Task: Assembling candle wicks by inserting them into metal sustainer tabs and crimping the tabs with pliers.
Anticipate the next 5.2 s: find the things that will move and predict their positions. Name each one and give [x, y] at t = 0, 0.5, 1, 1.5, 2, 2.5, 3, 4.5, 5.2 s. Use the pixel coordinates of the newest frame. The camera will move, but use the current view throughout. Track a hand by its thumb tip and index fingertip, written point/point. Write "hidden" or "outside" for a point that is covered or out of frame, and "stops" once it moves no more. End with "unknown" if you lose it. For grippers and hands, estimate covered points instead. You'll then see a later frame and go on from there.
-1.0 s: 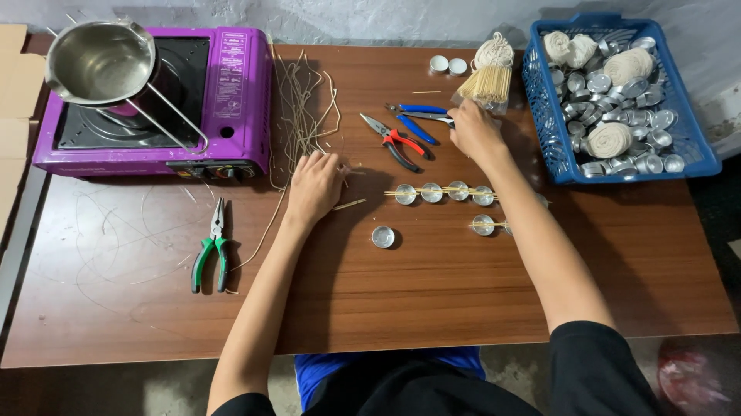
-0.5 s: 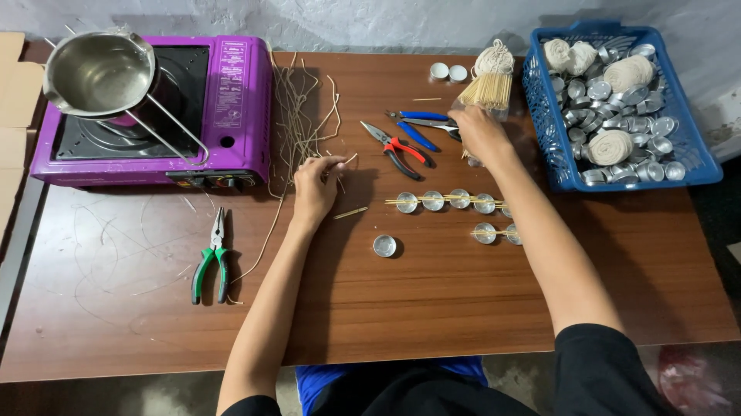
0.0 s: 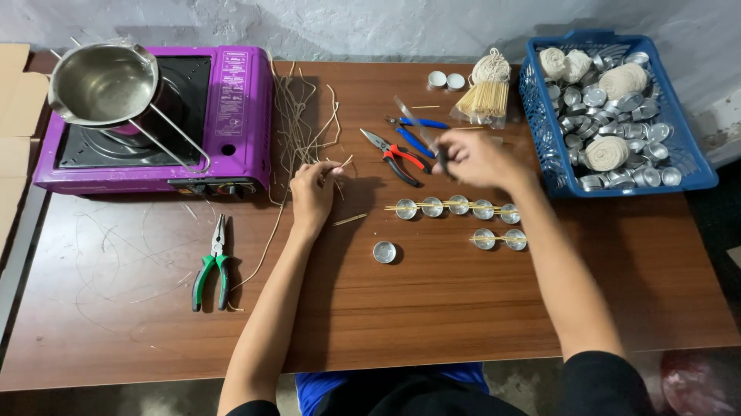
black-handled scissors: [426, 141] [364, 189] [355, 187] [357, 193] [359, 193] [361, 192] [461, 126] [458, 144] [458, 144]
pair of wooden toothpicks: [350, 218] [350, 218] [350, 218] [350, 218] [350, 218] [350, 218] [350, 218] [351, 222] [396, 209]
short piece of wick: [340, 166] [346, 169] hidden hidden hidden hidden hidden [328, 178] [385, 199]
left hand: [339, 170]/[339, 165] [340, 172]/[345, 170] [334, 171]/[342, 169] [344, 174]/[345, 172] [343, 174]/[346, 171] [342, 174]/[344, 172] [347, 177]/[350, 169] [326, 169]/[325, 163] [379, 198]/[376, 189]
right hand: [441, 172]/[434, 146] [367, 212]/[368, 208] [352, 207]/[361, 211] [352, 212]/[364, 217] [351, 203]/[366, 216] [357, 208]/[369, 216] [467, 151]/[468, 139] [362, 225]/[363, 218] [394, 211]/[392, 203]

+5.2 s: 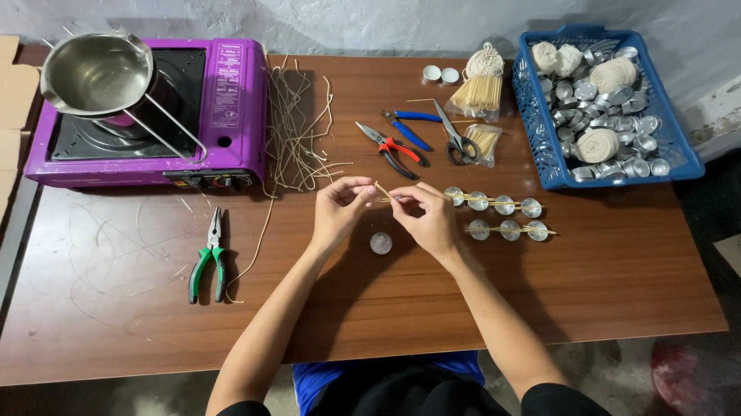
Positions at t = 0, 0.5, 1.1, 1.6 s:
left hand: [376, 189]/[372, 180] [375, 186]/[370, 178] [381, 194]/[376, 184] [379, 200]/[382, 191]

